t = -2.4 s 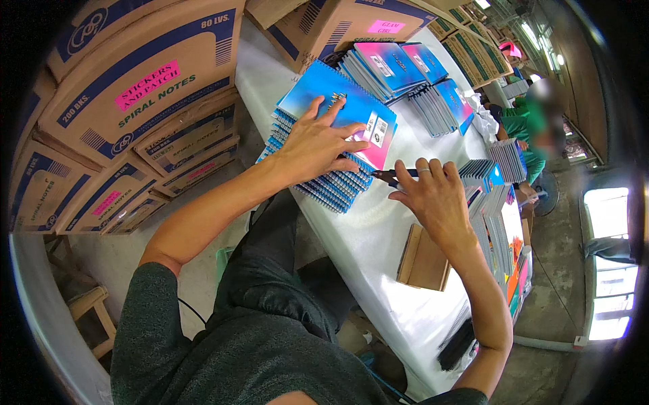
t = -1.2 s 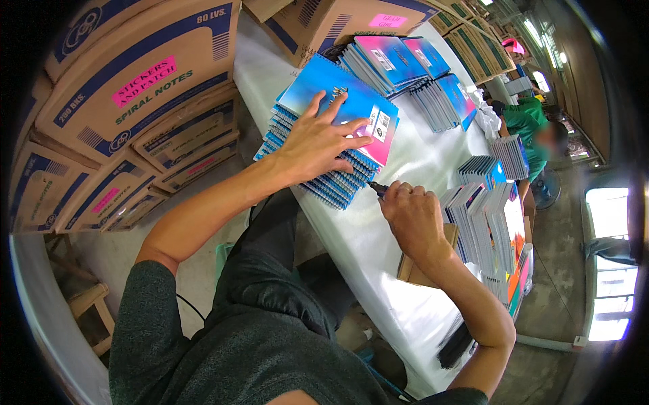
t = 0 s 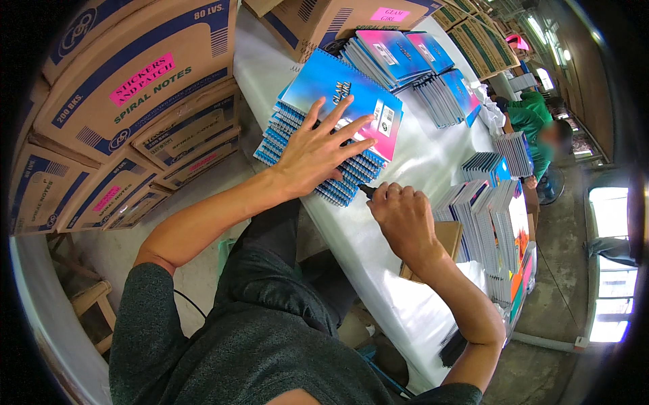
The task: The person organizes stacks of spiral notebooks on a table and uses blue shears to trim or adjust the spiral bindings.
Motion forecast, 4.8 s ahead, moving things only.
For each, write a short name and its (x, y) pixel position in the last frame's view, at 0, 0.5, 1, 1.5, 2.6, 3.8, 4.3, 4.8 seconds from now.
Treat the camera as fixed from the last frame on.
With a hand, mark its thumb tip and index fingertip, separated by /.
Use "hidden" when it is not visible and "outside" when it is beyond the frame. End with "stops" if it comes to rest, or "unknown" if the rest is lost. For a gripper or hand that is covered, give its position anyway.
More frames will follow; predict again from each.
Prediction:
blue-handled cutting pliers: (374, 193) (370, 196) (370, 198) (369, 198) (362, 208) (386, 211) (427, 234) (431, 242)
left hand: (337, 177)/(375, 143) (334, 177)/(374, 144) (334, 185)/(376, 146) (331, 191)/(373, 154) (332, 198)/(372, 162) (331, 204)/(369, 167) (298, 223)/(300, 178) (285, 165)/(297, 170)
right hand: (388, 210)/(390, 195) (387, 213)/(384, 200) (382, 207)/(376, 195) (381, 207)/(369, 196) (374, 221)/(369, 207) (382, 218)/(397, 208) (418, 233)/(432, 231) (402, 107)/(369, 110)

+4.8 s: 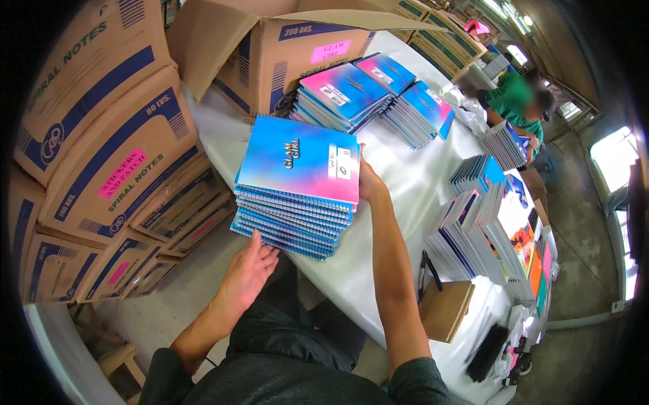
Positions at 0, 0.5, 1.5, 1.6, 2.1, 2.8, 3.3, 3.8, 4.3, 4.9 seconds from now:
stack of blue and pink spiral notebooks: (298, 179) (300, 217) (307, 195) (305, 197) (302, 192) (287, 193) (367, 244) stops
blue-handled cutting pliers: (426, 269) (426, 269) (426, 269) (426, 269) (426, 269) (426, 269) (426, 264) (392, 257) (407, 268) (339, 257)
left hand: (254, 236)/(271, 233) (265, 184)/(271, 190) (293, 131)/(290, 146) (284, 123)/(277, 123) (292, 116)/(276, 132) (279, 149)/(274, 158) (350, 209)/(365, 169) (330, 229)/(327, 211) (322, 238)/(356, 213) (348, 214)/(388, 211)
right hand: (362, 142)/(334, 153) (363, 244)/(326, 239) (272, 220)/(285, 196) (291, 226)/(305, 208) (317, 238)/(319, 229) (284, 244)/(308, 232) (413, 267)/(428, 260) (384, 264)/(395, 254) (394, 260)/(389, 255) (359, 244)/(309, 252)

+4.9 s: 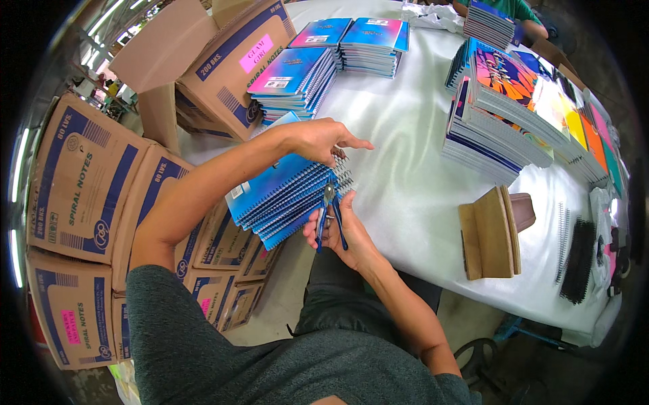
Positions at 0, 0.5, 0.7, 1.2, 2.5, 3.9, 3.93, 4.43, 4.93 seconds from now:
blue-handled cutting pliers: (330, 210) (324, 194) (323, 196) (319, 203) (333, 195) (327, 204) (327, 203) (334, 207) (332, 220)
left hand: (333, 168)/(373, 145) (336, 163)/(374, 141) (336, 162)/(373, 141) (335, 165)/(372, 148) (336, 169)/(375, 162) (332, 179)/(357, 173) (332, 180)/(357, 173) (336, 170)/(360, 167) (337, 184)/(355, 182)
right hand: (354, 190)/(313, 218) (349, 172)/(308, 204) (348, 172)/(309, 203) (342, 181)/(307, 211) (354, 181)/(322, 213) (344, 187)/(317, 219) (343, 185)/(317, 217) (353, 188)/(321, 216) (350, 198)/(319, 228)

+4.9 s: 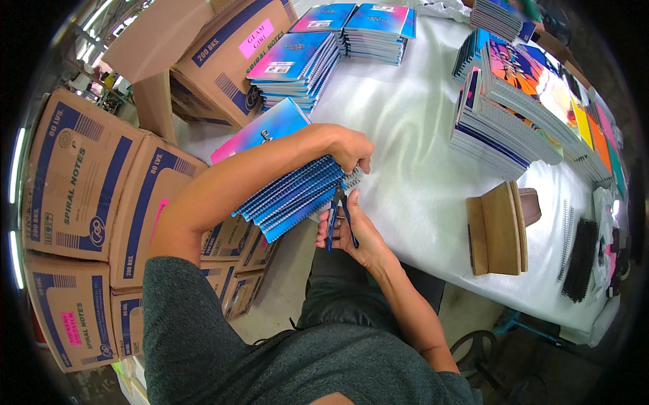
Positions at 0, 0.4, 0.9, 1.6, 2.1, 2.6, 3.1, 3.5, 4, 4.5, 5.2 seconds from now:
blue-handled cutting pliers: (339, 210) (341, 203) (341, 205) (342, 208) (346, 215) (364, 227) (452, 194) stops
bunch of black spiral wire clippings: hidden hidden hidden hidden hidden (366, 180) (387, 185) hidden hidden hidden hidden
left hand: (343, 172)/(362, 170) (344, 173)/(363, 168) (346, 172)/(363, 168) (348, 177)/(364, 171) (349, 179)/(357, 176) (349, 188)/(374, 180) (390, 188)/(392, 166) (472, 212)/(477, 170) (330, 265)/(342, 249) (322, 262)/(335, 246) (274, 218)/(300, 213)
right hand: (358, 187)/(325, 218) (360, 184)/(327, 213) (359, 183)/(328, 215) (360, 184)/(332, 213) (362, 194)/(332, 222) (372, 208)/(358, 242) (392, 191)/(401, 175) (473, 189)/(452, 172) (353, 176)/(349, 168) (603, 232)/(599, 234) (542, 216)/(546, 201)

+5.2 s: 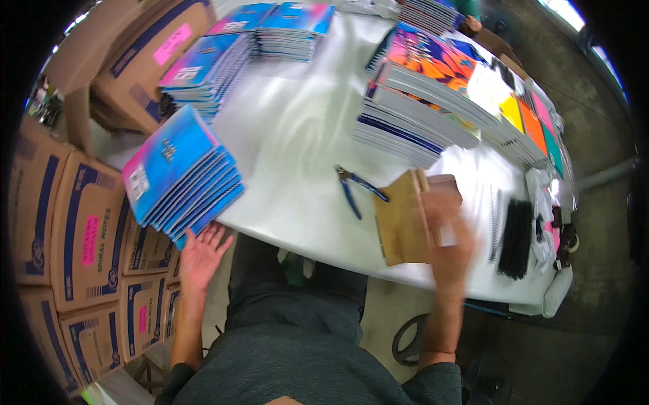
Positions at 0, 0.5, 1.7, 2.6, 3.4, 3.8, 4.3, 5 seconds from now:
blue-handled cutting pliers: (352, 185) (323, 181) hidden hidden hidden hidden hidden (217, 192)
left hand: (184, 227)/(209, 219) (168, 220)/(179, 209) (214, 208)/(210, 199) (212, 205)/(211, 201) (216, 207)/(213, 199) (216, 207)/(213, 199) (216, 207)/(214, 200) (212, 198)/(206, 196)
right hand: (454, 200)/(458, 184) (337, 194)/(330, 169) (232, 193)/(211, 200) (234, 190)/(213, 198) (231, 193)/(214, 199) (227, 194)/(214, 198) (228, 197)/(217, 198) (230, 189)/(204, 188)

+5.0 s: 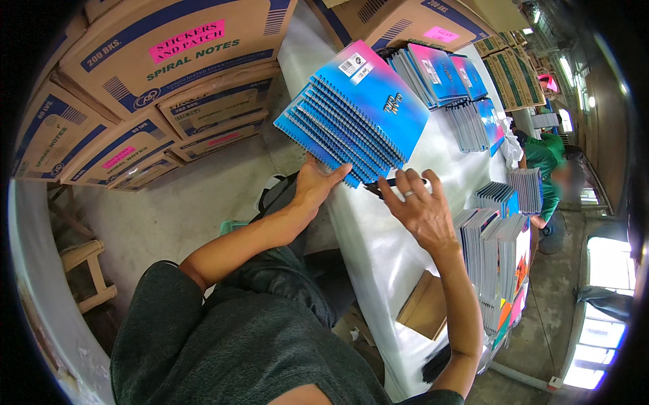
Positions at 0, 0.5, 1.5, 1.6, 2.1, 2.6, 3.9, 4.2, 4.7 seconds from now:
blue-handled cutting pliers: (385, 186) (378, 186) (393, 185) (390, 187) (382, 185) (393, 182) (399, 178) (396, 185) (399, 181)
left hand: (349, 166)/(332, 151) (349, 173)/(331, 153) (355, 170)/(330, 149) (354, 169)/(333, 151) (355, 169)/(333, 150) (356, 166)/(335, 147) (360, 154)/(347, 98) (411, 133)/(432, 91) (406, 113)/(415, 82)
right hand: (399, 200)/(388, 178) (395, 199)/(378, 180) (414, 199)/(401, 179) (411, 199)/(396, 179) (402, 194)/(392, 179) (414, 193)/(405, 175) (421, 187)/(405, 171) (415, 201)/(405, 182) (419, 191)/(411, 177)

